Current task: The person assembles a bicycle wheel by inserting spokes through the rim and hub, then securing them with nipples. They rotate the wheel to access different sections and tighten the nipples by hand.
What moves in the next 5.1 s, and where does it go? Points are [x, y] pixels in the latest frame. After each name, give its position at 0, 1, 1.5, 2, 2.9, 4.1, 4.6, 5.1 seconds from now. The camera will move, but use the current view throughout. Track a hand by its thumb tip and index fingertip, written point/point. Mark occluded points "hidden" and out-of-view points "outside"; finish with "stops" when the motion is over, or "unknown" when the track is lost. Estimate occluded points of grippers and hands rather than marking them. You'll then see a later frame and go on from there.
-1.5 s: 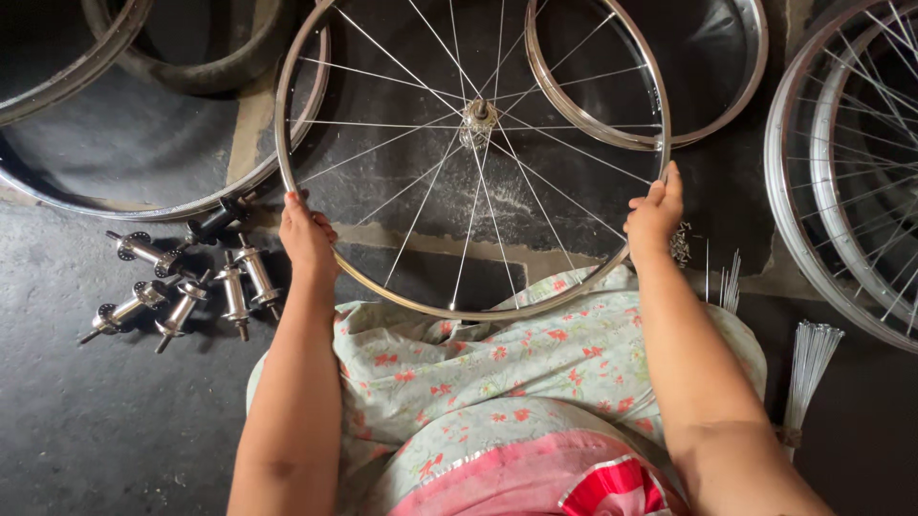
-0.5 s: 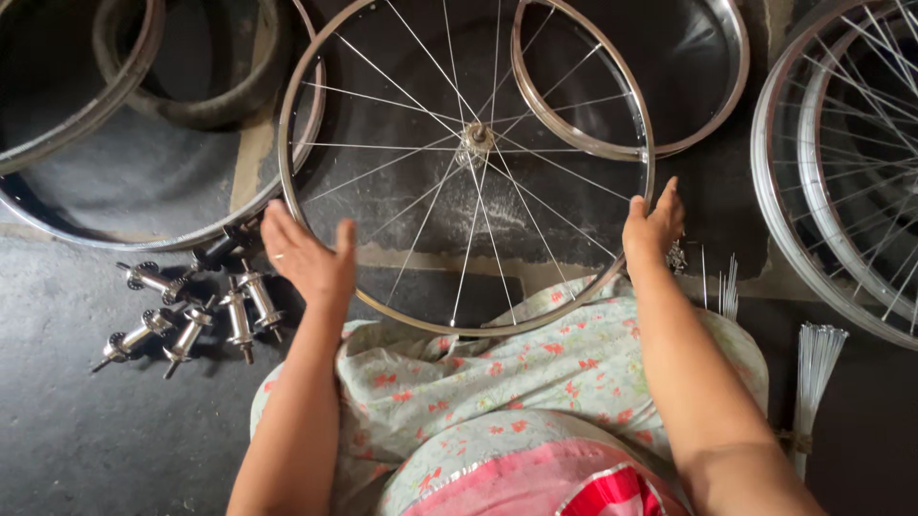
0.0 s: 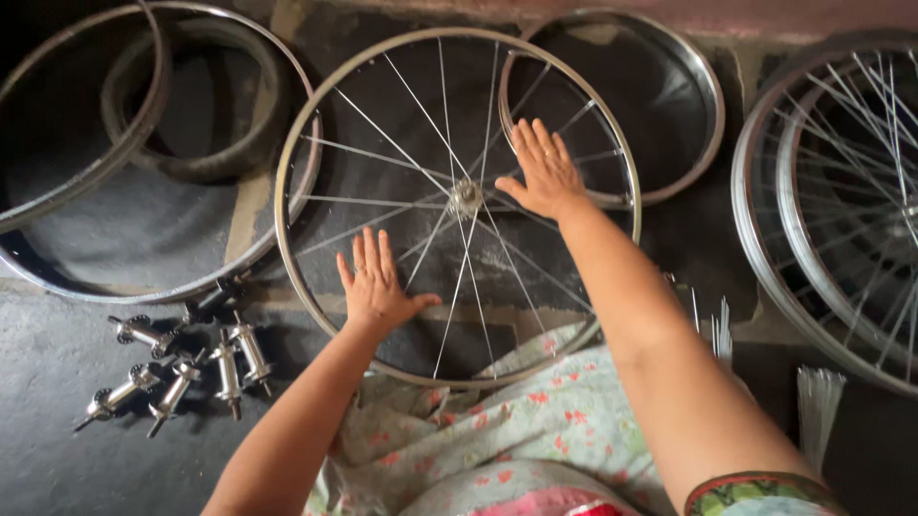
left hand: [438, 302]/[376, 231] [394, 265]/[364, 196] [471, 277]/[404, 214] [464, 274]/[402, 207] [462, 261]/[398, 191] [431, 248]/[412, 168] [468, 279]/[413, 201] [451, 276]/[424, 185]
right hand: [499, 181]/[518, 126] [493, 199]/[538, 159] [499, 198]/[531, 160] [464, 179]/[476, 128] [480, 184]/[509, 135] [487, 195]/[535, 168] [471, 194]/[494, 151] [478, 196]/[514, 162]

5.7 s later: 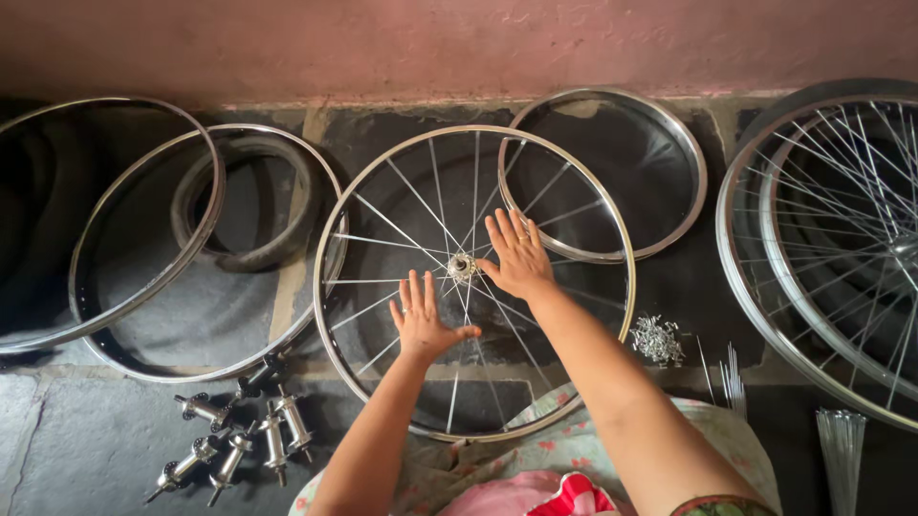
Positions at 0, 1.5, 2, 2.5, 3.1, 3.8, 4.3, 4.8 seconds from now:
left hand: [478, 334]/[423, 271] [445, 317]/[439, 245] [483, 341]/[436, 269] [475, 339]/[443, 259] [377, 318]/[333, 331] [367, 356]/[372, 368] [353, 353]/[354, 354] [345, 353]/[335, 354]
right hand: [477, 257]/[492, 212] [494, 279]/[528, 250] [477, 263]/[486, 220] [483, 257]/[500, 217] [608, 298]/[651, 274] [599, 326]/[604, 317] [599, 326]/[618, 306] [609, 302]/[618, 308]

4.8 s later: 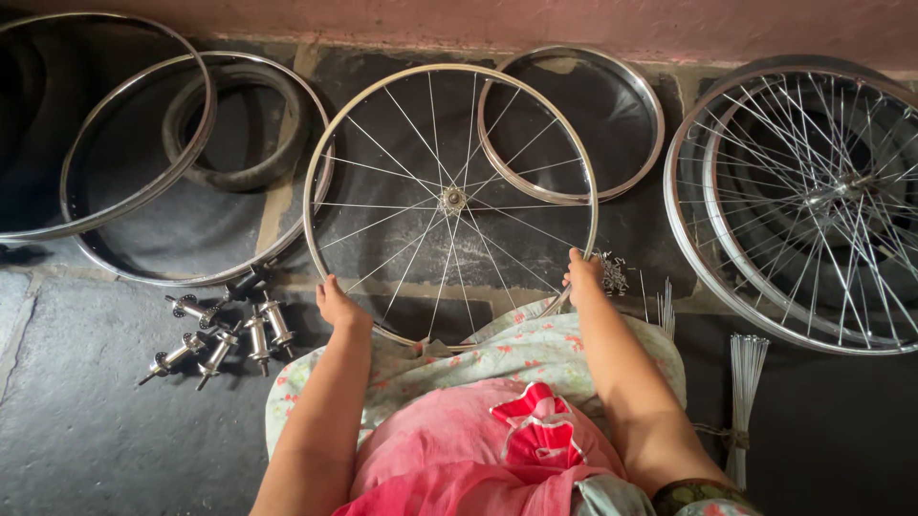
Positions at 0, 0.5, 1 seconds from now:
silver bicycle wheel with sparse spokes: [452, 201] [450, 196] [514, 154]
left hand: [327, 271]/[317, 276] [325, 276]/[335, 270] [398, 269]/[406, 274]
right hand: [568, 240]/[576, 248] [580, 222]/[582, 233] [651, 208]/[684, 169]

